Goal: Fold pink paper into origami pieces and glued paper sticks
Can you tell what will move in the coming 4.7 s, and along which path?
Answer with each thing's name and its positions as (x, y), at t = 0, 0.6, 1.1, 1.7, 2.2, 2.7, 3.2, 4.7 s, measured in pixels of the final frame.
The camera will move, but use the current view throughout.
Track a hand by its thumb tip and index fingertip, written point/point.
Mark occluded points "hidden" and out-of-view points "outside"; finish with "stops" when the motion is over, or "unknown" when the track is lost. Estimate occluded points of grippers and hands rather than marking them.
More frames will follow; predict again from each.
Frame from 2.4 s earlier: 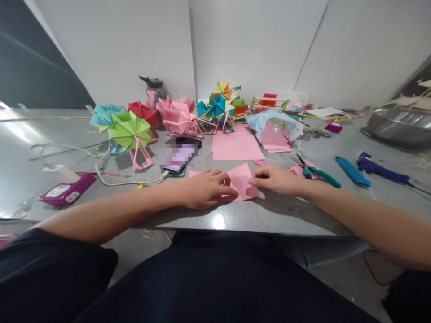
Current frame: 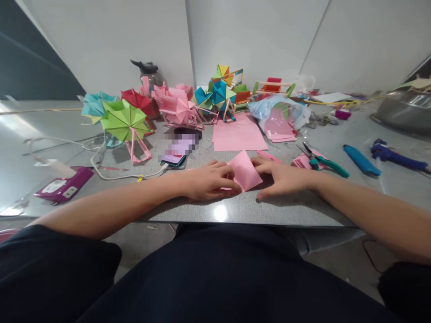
pink origami paper: (242, 173) (236, 174) (226, 176) (219, 183) (218, 183) (217, 184) (223, 184) (217, 175)
left hand: (232, 194)/(240, 195) (232, 195)/(241, 195) (217, 195)/(240, 193) (216, 176)/(216, 175) (211, 173)/(219, 177) (210, 176)/(218, 177) (227, 178)/(220, 179) (243, 232)/(251, 186)
right hand: (252, 199)/(250, 186) (244, 194)/(250, 191) (242, 188)/(244, 185) (237, 185)/(235, 183) (235, 188)/(228, 176) (232, 189)/(232, 178) (231, 190)/(241, 181) (239, 181)/(234, 164)

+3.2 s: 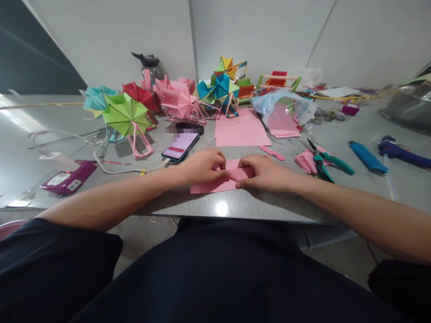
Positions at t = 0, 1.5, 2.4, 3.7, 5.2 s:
pink origami paper: (224, 179) (218, 170) (220, 171) (235, 142) (238, 181)
left hand: (228, 173)/(222, 175) (244, 227)/(252, 182) (242, 227)/(251, 191) (213, 137)/(201, 124) (227, 185)/(233, 172)
right hand: (233, 185)/(243, 176) (240, 177)/(235, 160) (247, 171)/(240, 169) (254, 156)/(240, 150) (254, 193)/(245, 204)

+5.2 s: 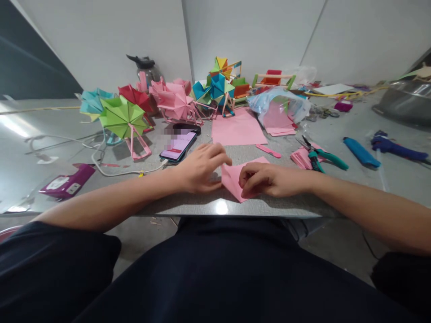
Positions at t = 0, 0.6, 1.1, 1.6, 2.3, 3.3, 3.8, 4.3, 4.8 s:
pink origami paper: (236, 179) (242, 179) (242, 187) (241, 185) (241, 168) (241, 167) stops
left hand: (225, 184)/(230, 170) (236, 201)/(239, 197) (236, 197)/(244, 176) (231, 194)/(247, 169) (225, 180)/(230, 185) (227, 205)/(239, 188) (232, 202)/(238, 195) (232, 208)/(241, 189) (227, 204)/(238, 187)
right hand: (251, 191)/(243, 202) (253, 195)/(241, 208) (251, 194)/(238, 201) (252, 192)/(241, 199) (245, 198)/(251, 188) (251, 193)/(258, 189) stops

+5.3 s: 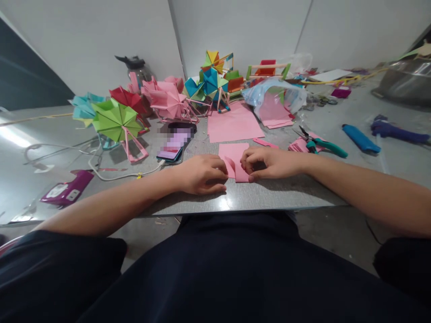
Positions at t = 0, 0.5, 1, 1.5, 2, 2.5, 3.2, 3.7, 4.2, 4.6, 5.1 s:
pink origami paper: (234, 161) (235, 161) (234, 161) (237, 162) (230, 158) (234, 161) (255, 151) (239, 168) (240, 169) (240, 168) (238, 173)
left hand: (226, 190)/(226, 186) (228, 187)/(233, 177) (225, 190)/(238, 183) (226, 190)/(236, 182) (225, 174)/(226, 171) (221, 166)/(223, 167) (228, 196)/(236, 201) (228, 176)/(239, 166) (227, 177)/(236, 169) (230, 175)/(231, 169) (230, 172)/(229, 170)
right hand: (247, 180)/(254, 179) (243, 178)/(251, 174) (238, 170)/(244, 167) (235, 154)/(240, 154) (237, 180)/(239, 174) (238, 180)/(239, 179) (247, 171)/(244, 172) (249, 172)/(244, 173) (245, 172)/(242, 177) (244, 173)/(246, 178) (243, 178)/(248, 180)

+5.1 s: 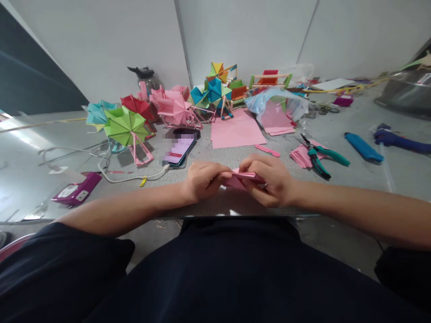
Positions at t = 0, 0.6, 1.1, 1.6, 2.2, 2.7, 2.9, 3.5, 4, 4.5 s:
pink origami paper: (240, 179) (242, 179) (239, 174) (238, 164) (242, 165) (242, 158) (241, 153) (241, 166) (246, 178) (238, 151)
left hand: (231, 177)/(231, 175) (231, 176)/(229, 176) (235, 175)/(234, 176) (227, 164)/(217, 168) (221, 167)/(216, 170) (220, 162)/(217, 167) (221, 159)/(216, 167) (230, 172)/(228, 178) (231, 182)/(228, 189) (227, 158)/(222, 168)
right hand: (245, 183)/(249, 185) (239, 187)/(240, 179) (240, 178)/(242, 182) (247, 165)/(254, 170) (252, 164)/(251, 167) (257, 160)/(256, 163) (258, 156)/(260, 158) (248, 160)/(249, 159) (252, 171)/(252, 178) (258, 147)/(257, 141)

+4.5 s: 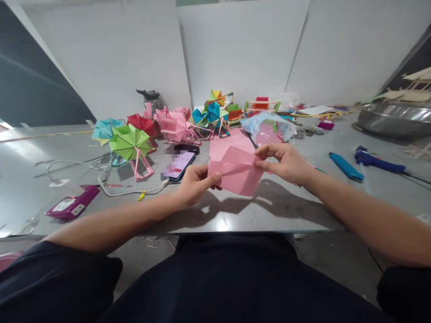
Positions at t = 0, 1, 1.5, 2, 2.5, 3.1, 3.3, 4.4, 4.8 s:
pink origami paper: (234, 168) (240, 188) (236, 188) (237, 188) (240, 195) (237, 190) (234, 189) (228, 190) (231, 191)
left hand: (224, 174)/(220, 183) (223, 183)/(226, 179) (220, 177)/(222, 172) (215, 174)/(214, 161) (218, 185)/(215, 183) (232, 224)/(233, 202) (232, 239)/(236, 205) (227, 238)/(239, 208) (228, 237)/(240, 210)
right hand: (253, 165)/(252, 159) (248, 186)/(239, 172) (241, 178)/(244, 177) (241, 180)/(254, 185) (244, 182)/(248, 183) (246, 192)/(243, 178) (243, 188)/(245, 182) (241, 206)/(236, 198) (241, 206)/(231, 187)

